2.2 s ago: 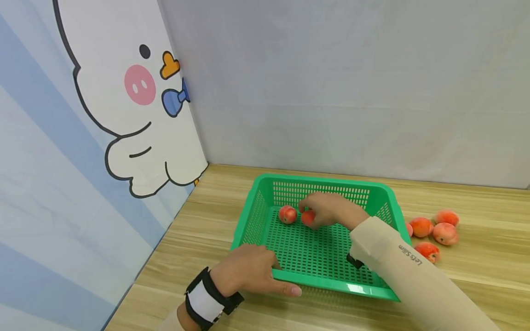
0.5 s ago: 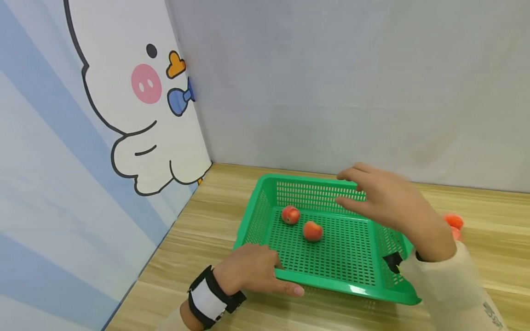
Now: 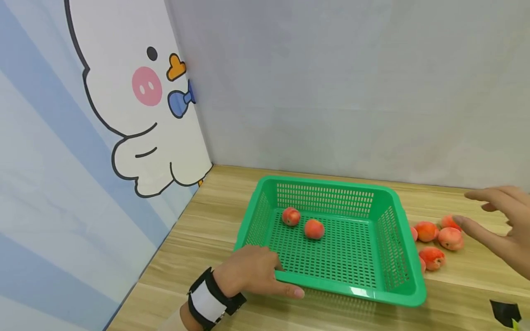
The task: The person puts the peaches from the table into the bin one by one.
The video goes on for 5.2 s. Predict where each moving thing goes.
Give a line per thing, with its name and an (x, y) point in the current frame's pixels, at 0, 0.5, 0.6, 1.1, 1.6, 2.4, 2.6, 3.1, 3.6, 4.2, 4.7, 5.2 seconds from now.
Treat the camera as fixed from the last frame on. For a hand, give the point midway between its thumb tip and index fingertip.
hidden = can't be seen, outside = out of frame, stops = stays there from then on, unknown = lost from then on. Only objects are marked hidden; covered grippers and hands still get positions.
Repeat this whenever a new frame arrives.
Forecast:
pale pink peach: (450, 238) (450, 238) (450, 238) (450, 238) (450, 238) (450, 239) (451, 239) (453, 245) (452, 246) (462, 235) (467, 217) (456, 212)
right hand: (438, 199) (457, 194) (457, 194) (444, 214) (438, 225) (430, 233) (431, 234) (431, 238) (431, 241) (434, 232) (439, 210) (424, 204)

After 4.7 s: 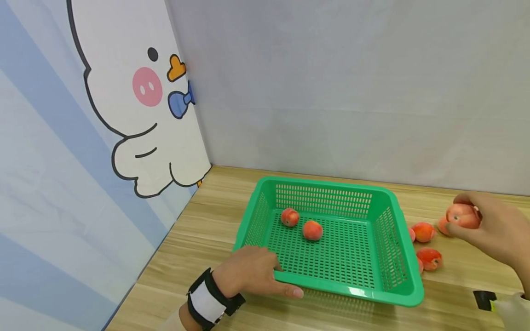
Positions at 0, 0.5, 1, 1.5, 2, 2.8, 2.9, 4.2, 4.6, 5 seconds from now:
pale pink peach: (463, 217) (452, 211) (437, 205) (392, 170) (342, 169) (330, 199) (329, 203) (334, 225) (334, 227) (336, 230)
right hand: (436, 210) (421, 204) (413, 200) (372, 170) (328, 168) (317, 199) (318, 203) (324, 223) stops

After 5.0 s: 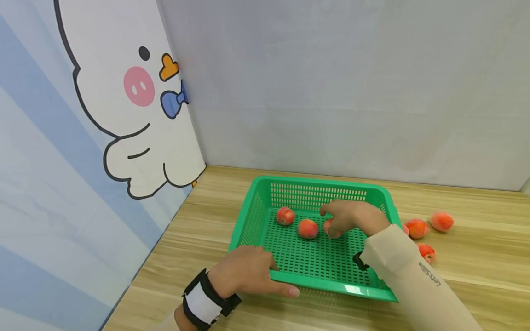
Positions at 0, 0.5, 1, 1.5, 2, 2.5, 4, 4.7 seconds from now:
pink-red peach: (441, 222) (441, 222) (441, 222) (441, 222) (441, 222) (446, 224) (438, 198) (375, 199)
right hand: (320, 221) (328, 193) (432, 190) (425, 201) (416, 220) (424, 224) (425, 191) (360, 199)

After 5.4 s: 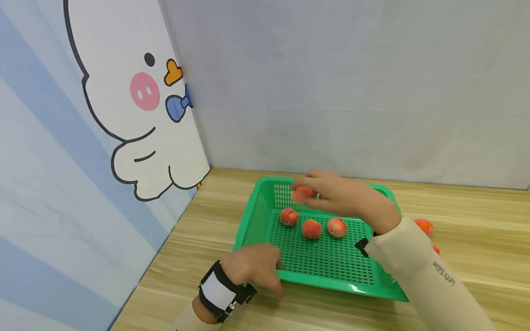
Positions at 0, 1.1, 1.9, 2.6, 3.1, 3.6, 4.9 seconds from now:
pink-red peach: (303, 194) (292, 242) stops
bright red peach: (436, 250) (436, 250) (436, 250) (436, 250) (427, 254) (433, 248) (326, 215)
right hand: (293, 198) (283, 244) (351, 191) (413, 230) (412, 249) (415, 244) (315, 217)

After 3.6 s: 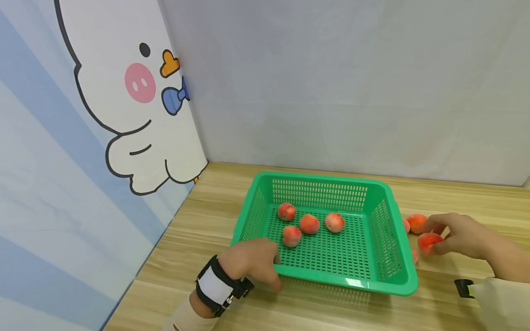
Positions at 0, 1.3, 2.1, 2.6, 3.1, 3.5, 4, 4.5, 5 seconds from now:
bright red peach: (430, 244) (324, 210) (315, 234) (315, 237) stops
orange peach: (417, 222) (417, 222) (417, 222) (417, 222) (417, 222) (417, 222) (417, 222) (417, 223) (429, 218)
right hand: (412, 239) (313, 212) (309, 231) (311, 234) (310, 236) (329, 199) (408, 195) (399, 223) (407, 216)

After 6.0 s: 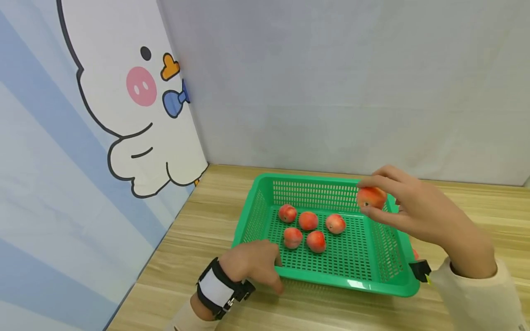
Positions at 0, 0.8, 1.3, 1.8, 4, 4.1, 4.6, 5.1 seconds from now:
orange peach: (371, 198) (348, 202) (347, 212) (349, 220) stops
pink peach: hidden hidden hidden hidden (407, 226) (407, 226) (413, 229) (421, 209)
right hand: (354, 200) (338, 201) (338, 207) (340, 212) (381, 224) (382, 225) (394, 229) (400, 208)

